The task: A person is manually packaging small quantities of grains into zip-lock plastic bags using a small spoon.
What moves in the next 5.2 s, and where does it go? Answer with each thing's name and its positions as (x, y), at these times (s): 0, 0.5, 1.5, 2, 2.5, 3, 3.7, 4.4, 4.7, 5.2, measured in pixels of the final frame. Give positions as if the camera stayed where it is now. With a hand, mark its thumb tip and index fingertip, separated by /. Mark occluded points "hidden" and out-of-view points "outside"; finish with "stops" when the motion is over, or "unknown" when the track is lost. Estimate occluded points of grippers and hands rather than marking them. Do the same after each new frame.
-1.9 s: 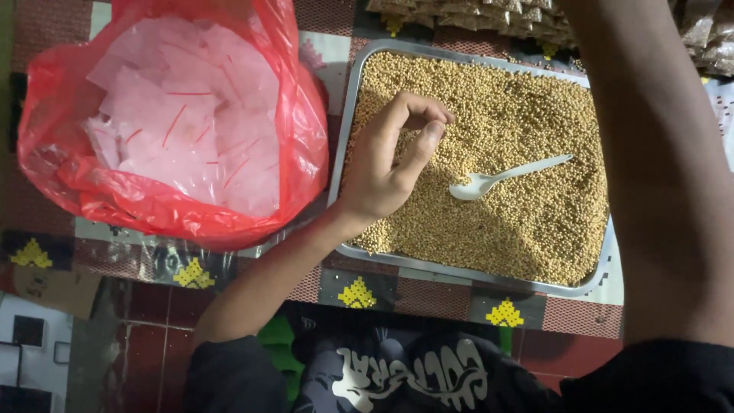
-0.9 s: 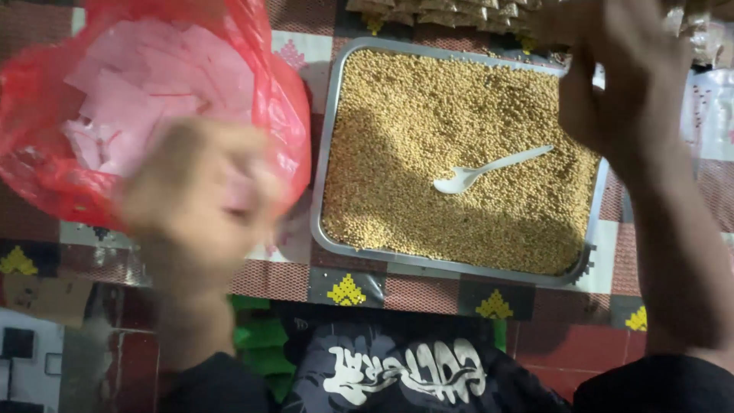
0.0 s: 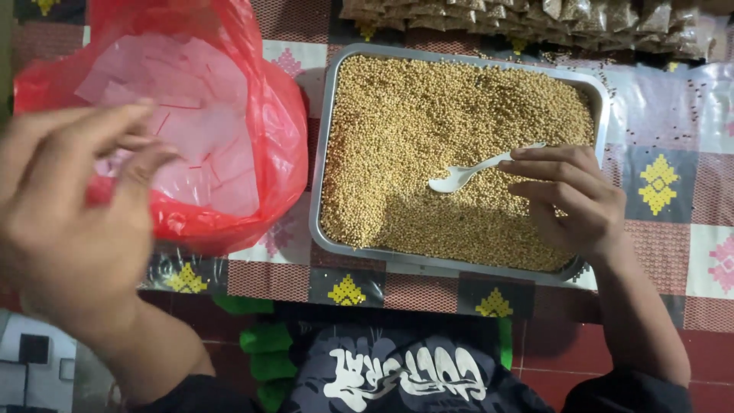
white plastic spoon: (477, 168) (477, 168) (477, 168) (477, 168) (477, 168) (486, 159) (491, 152) (515, 144) (521, 155) (513, 174)
small clear zip-lock bag: (172, 135) (461, 159) (444, 172) (456, 175) (455, 173) (452, 170) (435, 155) (442, 169) (450, 175) (450, 182)
left hand: (164, 151)/(128, 108) (447, 153)/(461, 119) (459, 202)/(458, 148) (479, 203)/(471, 139) (470, 207)/(468, 151) (454, 198)/(472, 160) (445, 181)/(450, 140) (450, 189)/(449, 171) (462, 188)/(456, 174) (466, 199)/(470, 171)
right hand: (528, 182)/(516, 190) (486, 162)/(489, 161) (497, 169)/(497, 163) (464, 172)/(478, 177) (488, 166)/(498, 185) (504, 178)/(486, 162) (511, 162)/(498, 155) (546, 154)/(525, 145) (534, 167)/(517, 158) (533, 203)/(529, 166)

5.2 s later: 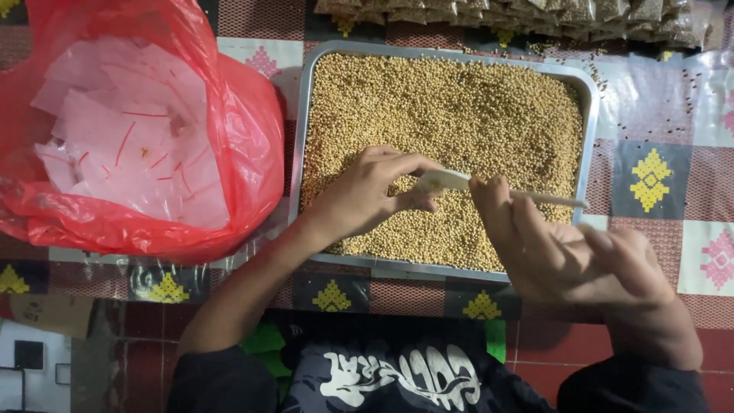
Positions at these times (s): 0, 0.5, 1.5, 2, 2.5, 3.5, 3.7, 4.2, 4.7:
white plastic spoon: (482, 187) (475, 157) (486, 166) (488, 161) (438, 176) stops
small clear zip-lock bag: (424, 190) (390, 156) (425, 173) (412, 152) (422, 183) (430, 174) (430, 175) (420, 180) (422, 188)
left hand: (440, 209)/(445, 178) (379, 166)/(415, 123) (435, 193)/(446, 141) (420, 170)/(433, 118) (436, 204)/(456, 149) (435, 180)/(426, 168) (436, 175)/(427, 164) (427, 169)/(414, 173) (427, 175)/(418, 177)
right hand: (508, 212)/(500, 176) (493, 154)/(481, 155) (513, 177)/(500, 182) (508, 158)/(500, 152) (456, 199)/(451, 188) (434, 187)/(442, 173) (437, 174)/(442, 171) (431, 193)/(439, 177) (435, 195)/(444, 194)

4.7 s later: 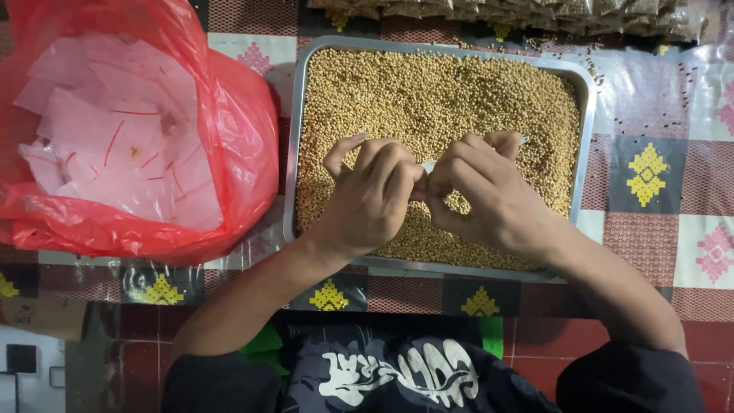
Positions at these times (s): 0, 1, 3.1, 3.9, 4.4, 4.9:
small clear zip-lock bag: (421, 186) (420, 150) hidden hidden hidden hidden
small clear zip-lock bag: hidden hidden hidden hidden (126, 159) (435, 196)
left hand: (425, 173)/(417, 175) (405, 154)/(397, 139) (410, 172)/(412, 141) (180, 181)/(187, 145) (148, 153)/(119, 148) (432, 171)/(476, 162)
right hand: (433, 193)/(443, 193) (429, 195)/(421, 172) unknown

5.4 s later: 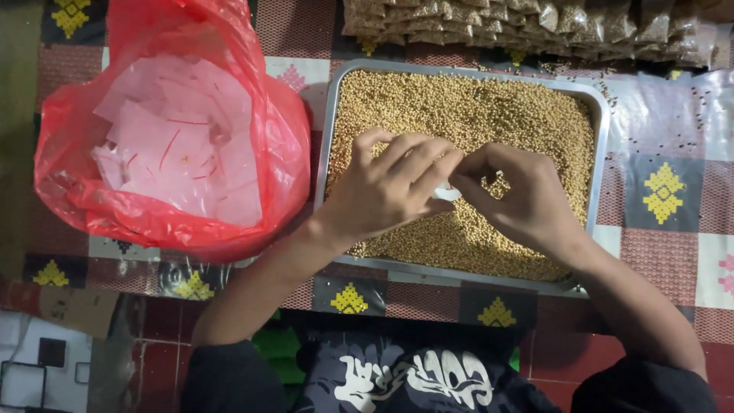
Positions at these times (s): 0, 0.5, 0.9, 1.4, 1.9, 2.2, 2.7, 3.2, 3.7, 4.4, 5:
white plastic spoon: (456, 190) (478, 173) (490, 164) (472, 149) (498, 146) (499, 150) (495, 154) (494, 162) (489, 170) (478, 197) (459, 186)
small clear zip-lock bag: (447, 187) (437, 157) (433, 159) (431, 153) (424, 161) (431, 168) (430, 176) (435, 178) (440, 181) (428, 153) (429, 182)
left hand: (462, 188)/(461, 147) (444, 181)/(447, 135) (439, 174)/(451, 145) (436, 163)/(449, 123) (439, 173)/(442, 129) (445, 183)/(453, 136) (447, 189)/(451, 140) (444, 186)/(458, 139) (453, 195)/(462, 142) (427, 154)/(437, 102) (449, 195)/(465, 135)
right hand: (461, 186)/(463, 179) (483, 187)/(479, 169) (508, 181)/(496, 172) (491, 158)/(476, 152) (517, 156)/(516, 146) (515, 160)/(512, 152) (512, 166)/(498, 155) (527, 181)/(501, 165) (509, 196)/(496, 180) (498, 210)/(479, 195) (469, 198)/(460, 184)

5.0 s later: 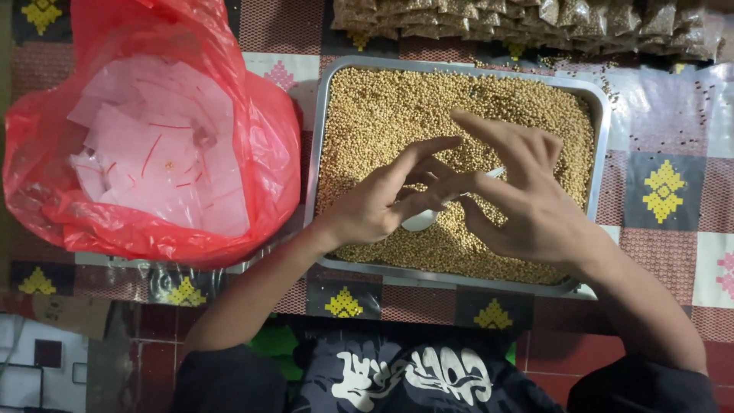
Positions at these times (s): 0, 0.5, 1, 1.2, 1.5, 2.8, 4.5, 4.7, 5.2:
small clear zip-lock bag: (422, 189) (430, 190) (444, 177) (447, 179) (444, 177) (437, 173) hidden hidden hidden
left hand: (443, 203)/(459, 141) (444, 203)/(462, 146) (441, 188)/(438, 171) (443, 189)/(437, 171) (441, 187)/(435, 175) (430, 172)/(421, 168) (371, 206)/(378, 198) (184, 186)/(189, 179) (229, 165)/(197, 156)
right hand: (463, 205)/(454, 192) (452, 211)/(451, 195) (458, 187)/(461, 180) (457, 193)/(463, 180) (451, 192)/(458, 174) (438, 207)/(430, 192) outside (641, 79)/(620, 82) (556, 194)/(545, 196)

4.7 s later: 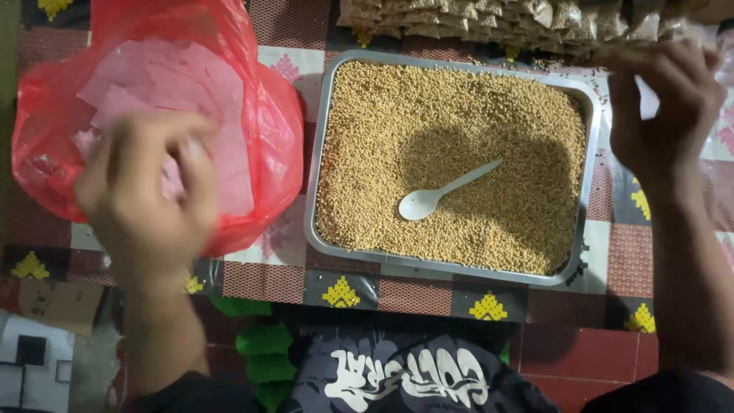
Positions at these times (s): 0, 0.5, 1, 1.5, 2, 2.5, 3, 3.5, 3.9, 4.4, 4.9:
white plastic spoon: (444, 190) (444, 190) (444, 190) (444, 190) (444, 190) (444, 190) (444, 190) (444, 190) (445, 191) (455, 165) (478, 156)
small clear zip-lock bag: hidden (216, 135) (351, 186) (445, 176) (457, 173) (455, 193) (445, 218) (413, 159) (414, 157) (409, 152) (405, 153)
left hand: (196, 148)/(201, 141) (234, 144)/(203, 134) (372, 179)/(366, 133) (455, 190)/(459, 149) (447, 179)/(440, 172) (444, 255)/(463, 163) (431, 273)/(452, 203) (427, 192)/(422, 148) (429, 186)/(424, 145) (429, 184)/(421, 132) (426, 181)/(420, 135)
right hand: (627, 71)/(608, 74) (549, 177)/(539, 179) (494, 209)/(491, 201) (466, 173)/(471, 169) (483, 165)/(485, 168) (490, 171)/(483, 184) (456, 199)/(436, 183) (469, 177)/(460, 165) (454, 201)/(436, 187) (481, 168)/(458, 157) (504, 154)/(487, 153)

